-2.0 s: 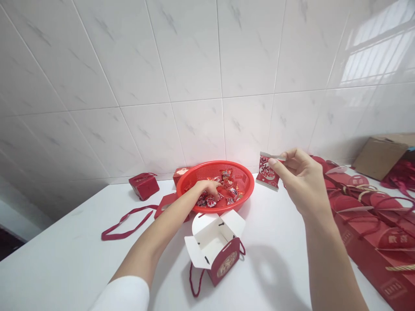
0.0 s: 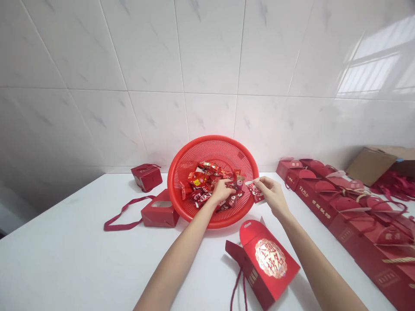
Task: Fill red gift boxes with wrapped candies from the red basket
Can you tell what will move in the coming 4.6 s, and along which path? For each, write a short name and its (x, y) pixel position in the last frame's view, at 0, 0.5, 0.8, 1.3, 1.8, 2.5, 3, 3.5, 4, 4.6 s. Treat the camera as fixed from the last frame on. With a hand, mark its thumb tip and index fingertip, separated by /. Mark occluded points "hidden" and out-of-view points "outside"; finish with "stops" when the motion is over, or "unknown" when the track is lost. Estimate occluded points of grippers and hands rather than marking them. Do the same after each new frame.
red plastic basket: (213, 181) (215, 181) (220, 181) (203, 177) (225, 181) (231, 183) (230, 185) (233, 185) (243, 184) (238, 183)
red and white candy packet: (256, 191) (258, 205) (261, 214) (259, 217) (278, 213) (277, 215) (259, 205) (254, 212) stops
left hand: (235, 192)/(234, 181) (238, 193)/(239, 190) (239, 200)/(239, 203) (228, 186)/(224, 176) (236, 202)/(238, 190) (244, 209)/(245, 208) (247, 205)/(247, 209) (247, 200)/(250, 193) (218, 189)/(226, 182) (212, 199)/(219, 195)
right hand: (253, 178)/(255, 185) (256, 192)/(258, 198) (260, 201)/(259, 208) (259, 204)/(258, 213) (280, 200)/(279, 207) (282, 201)/(276, 207) (262, 192)/(259, 198) (256, 199)/(256, 202) (251, 201)/(250, 205) (254, 201)/(253, 206)

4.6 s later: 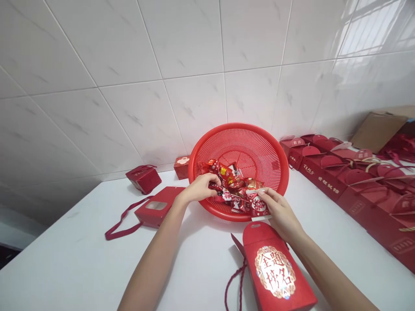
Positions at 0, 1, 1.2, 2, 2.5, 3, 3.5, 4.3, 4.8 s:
red plastic basket: (238, 172) (237, 169) (231, 168) (231, 173) (234, 176) (231, 175) stops
red and white candy packet: (257, 204) (262, 201) (264, 202) (271, 203) (269, 188) (253, 183) (246, 183) stops
dark red and gold candy packet: hidden hidden hidden (245, 187) (245, 192) (236, 187) (234, 181) (231, 172) (231, 173)
left hand: (213, 193)/(220, 187) (226, 188)/(230, 175) (219, 181)/(225, 171) (233, 204)/(242, 197) (240, 197)/(246, 193) (238, 179)/(237, 172) (235, 171)/(237, 172) (231, 171)/(220, 160) (232, 175)/(227, 163)
right hand: (257, 189)/(256, 194) (263, 186)/(261, 191) (265, 186)/(262, 194) (271, 185)/(268, 191) (268, 171)/(268, 176) (250, 171)/(253, 176) (240, 178)/(240, 179) (239, 165)/(239, 176) (236, 170)/(234, 176)

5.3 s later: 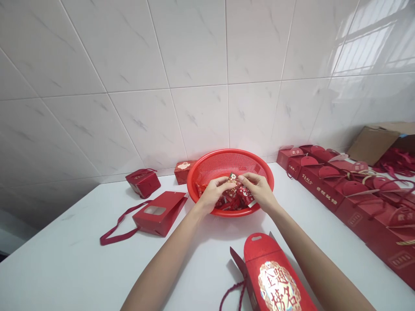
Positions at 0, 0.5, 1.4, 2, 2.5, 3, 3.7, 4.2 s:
red and white candy packet: (246, 192) (247, 182) (242, 183) (245, 186) (248, 183) (254, 180) (254, 178) (266, 172)
dark red and gold candy packet: (232, 184) (230, 180) (229, 182) (232, 183) (234, 181) (242, 178) (241, 175) (251, 165)
left hand: (237, 184)/(237, 183) (234, 178)/(231, 173) (235, 178)/(233, 172) (233, 175)/(236, 173) (220, 172)/(225, 172) (235, 204)/(237, 194) (232, 199)/(228, 201) (246, 202)/(248, 202)
right hand: (238, 175)/(237, 181) (244, 175)/(244, 167) (238, 179)/(236, 171) (239, 179)/(238, 176) (241, 176)/(243, 175) (250, 171)/(253, 171) (250, 169)/(251, 170) (262, 162)/(261, 161)

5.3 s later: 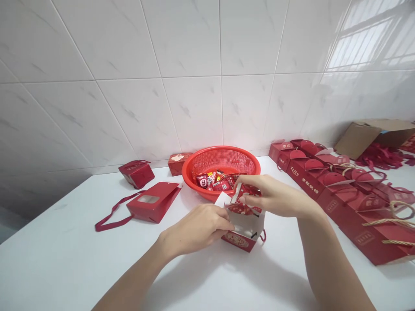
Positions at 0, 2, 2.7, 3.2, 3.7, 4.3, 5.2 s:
red gift box with round gold emblem: (243, 226) (241, 229) (238, 237) (238, 236) (238, 236) (242, 233) (244, 234)
left hand: (226, 227)/(232, 241) (243, 218)/(248, 215) (240, 238)/(225, 234) (232, 230)/(219, 221) (236, 230)/(235, 221) (239, 230)/(235, 221) (233, 210)/(233, 197)
right hand: (243, 197)/(247, 199) (252, 218)/(239, 206) (247, 214)/(238, 198) (253, 221)/(253, 221) (252, 210)/(254, 210) (255, 225)/(260, 227) (285, 204)/(273, 195)

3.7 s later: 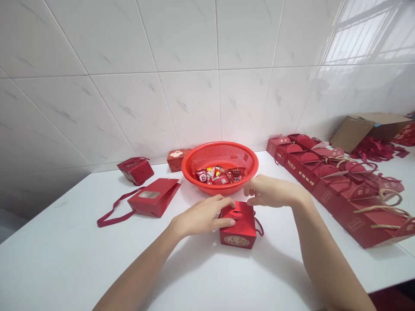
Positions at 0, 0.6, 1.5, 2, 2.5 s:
left hand: (235, 221)/(234, 213) (238, 221)/(234, 213) (233, 201)/(232, 189) (233, 228)/(244, 179) (243, 224)/(244, 179)
right hand: (250, 202)/(252, 202) (253, 216)/(258, 218) (282, 194)/(270, 186) (234, 205)/(231, 174) (235, 198)/(233, 176)

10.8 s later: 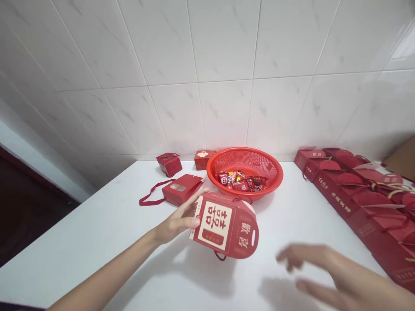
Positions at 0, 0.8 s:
left hand: (202, 220)/(212, 192) (216, 203)/(219, 211)

